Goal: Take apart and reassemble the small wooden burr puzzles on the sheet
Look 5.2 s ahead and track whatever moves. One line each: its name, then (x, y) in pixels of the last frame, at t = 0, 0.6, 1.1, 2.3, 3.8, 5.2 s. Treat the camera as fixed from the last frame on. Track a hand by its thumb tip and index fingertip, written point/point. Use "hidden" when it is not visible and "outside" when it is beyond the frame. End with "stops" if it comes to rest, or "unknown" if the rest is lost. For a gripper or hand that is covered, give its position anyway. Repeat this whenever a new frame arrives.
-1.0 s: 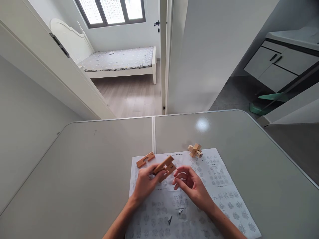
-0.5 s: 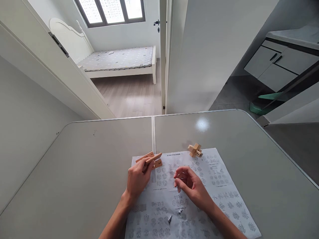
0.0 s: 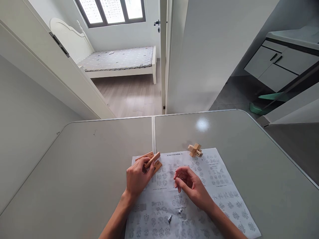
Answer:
pale notched wooden block: (195, 150) (195, 150) (195, 150) (182, 164) (173, 192) (173, 189)
pale notched wooden block: hidden hidden hidden hidden (170, 185) (171, 177)
left hand: (152, 162)/(150, 162) (150, 162)/(150, 163) (160, 172)/(158, 159) (165, 177)/(163, 164) (179, 208)/(177, 176) (180, 201)/(174, 171)
right hand: (177, 178)/(176, 176) (178, 177)/(177, 177) (196, 163)/(196, 161) (192, 170)/(191, 171) (174, 192)/(172, 193) (176, 185)/(174, 181)

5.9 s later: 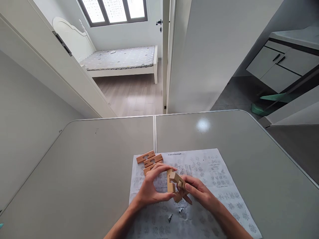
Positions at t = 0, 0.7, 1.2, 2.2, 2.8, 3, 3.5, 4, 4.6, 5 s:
pale notched wooden block: (170, 183) (165, 181) (163, 178) (158, 173) stops
pale notched wooden block: (179, 195) (176, 189) (176, 189) (171, 179) (164, 176) stops
pale notched wooden block: (177, 179) (175, 174) (177, 173) (182, 166) (172, 181) (170, 184) (168, 182) stops
left hand: (176, 196)/(174, 170) (165, 186)/(170, 172) (177, 193)/(172, 185) (170, 184)/(167, 183) (160, 179)/(162, 173) (154, 171)/(156, 167) (132, 151)/(134, 152) (135, 152)/(135, 153) stops
right hand: (185, 185)/(181, 193) (182, 179)/(180, 188) (184, 180)/(179, 187) (186, 174)/(185, 178) (180, 181)/(175, 178) (178, 184)/(173, 180) (177, 182)/(172, 177) (177, 183)/(175, 184) (181, 176)/(178, 178) (181, 176)/(177, 178)

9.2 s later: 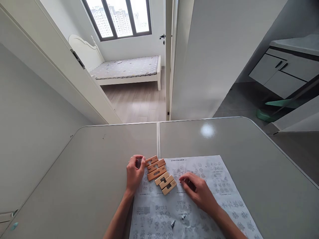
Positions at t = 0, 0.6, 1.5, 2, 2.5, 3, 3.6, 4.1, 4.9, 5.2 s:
left hand: (144, 158)/(144, 160) (143, 158)/(144, 161) (146, 158)/(149, 163) (149, 161)/(152, 163) (155, 165)/(153, 159) (156, 168)/(154, 163) (155, 169)/(155, 164) (155, 169)/(155, 164) (154, 167)/(155, 162) (159, 168)/(155, 162)

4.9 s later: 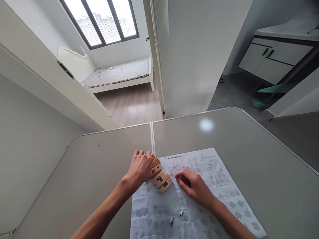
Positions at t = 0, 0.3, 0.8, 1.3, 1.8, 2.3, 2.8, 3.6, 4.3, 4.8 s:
reddish wooden slat with C-shaped notch: (153, 157) (153, 157) (153, 157) (154, 155) (155, 153) (165, 150) (189, 152) (193, 166) stops
reddish wooden slat with C-shaped notch: (156, 162) (156, 162) (156, 162) (156, 160) (158, 158) (168, 157) (195, 161) (196, 171) (193, 173) (193, 175)
reddish wooden slat with closed oval slot: (157, 169) (157, 169) (157, 169) (156, 167) (158, 166) (168, 167) (194, 171) (197, 186) stops
pale notched wooden block: (158, 177) (158, 177) (158, 177) (158, 177) (158, 177) (158, 177) hidden hidden (152, 174) (136, 169)
pale notched wooden block: (162, 181) (162, 181) (162, 181) (162, 181) (162, 181) (162, 181) hidden hidden (155, 178) (140, 171)
pale notched wooden block: (165, 186) (165, 186) (165, 186) (165, 186) (165, 186) (165, 186) hidden hidden (158, 181) (144, 173)
left hand: (150, 169)/(150, 164) (154, 169)/(150, 164) (150, 167)/(149, 164) (150, 166)/(150, 164) (152, 164)/(152, 161) (161, 164)/(161, 160) (185, 167)/(184, 165) (180, 173)/(180, 161) (158, 181)/(154, 171) (170, 186)/(168, 180)
right hand: (179, 179)/(176, 182) (179, 178)/(176, 182) (179, 179)/(177, 182) (179, 179)/(176, 182) (179, 179)/(176, 182) (179, 174)/(178, 175) (218, 172)/(189, 154) (201, 160)/(192, 152) (197, 162)/(190, 154) (198, 161)/(190, 154)

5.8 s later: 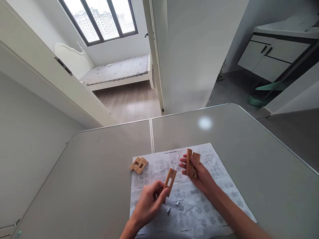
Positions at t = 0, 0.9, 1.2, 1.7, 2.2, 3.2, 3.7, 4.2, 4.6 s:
reddish wooden slat with C-shaped notch: (189, 163) (180, 188) (181, 174) (180, 168) (179, 168) (173, 163) stops
reddish wooden slat with C-shaped notch: (195, 161) (184, 203) (170, 187) stops
reddish wooden slat with closed oval slot: (169, 182) (165, 166) (166, 162) (174, 161) (176, 163) (171, 159) (173, 160) (176, 161) (175, 161)
left hand: (169, 188)/(166, 198) (164, 171)/(167, 177) (165, 169)/(165, 172) (169, 171)/(168, 172) (170, 172)/(168, 175) (164, 168)/(164, 170) (167, 169)/(165, 171) (170, 168)/(167, 174) (169, 168)/(167, 172)
right hand: (190, 156)/(184, 156) (170, 195)/(179, 192) (181, 174)/(177, 177) (181, 170)/(178, 178) (180, 171)/(178, 178) (180, 169)/(177, 176) (179, 168)/(176, 175) (179, 166)/(177, 172) (179, 166)/(175, 171)

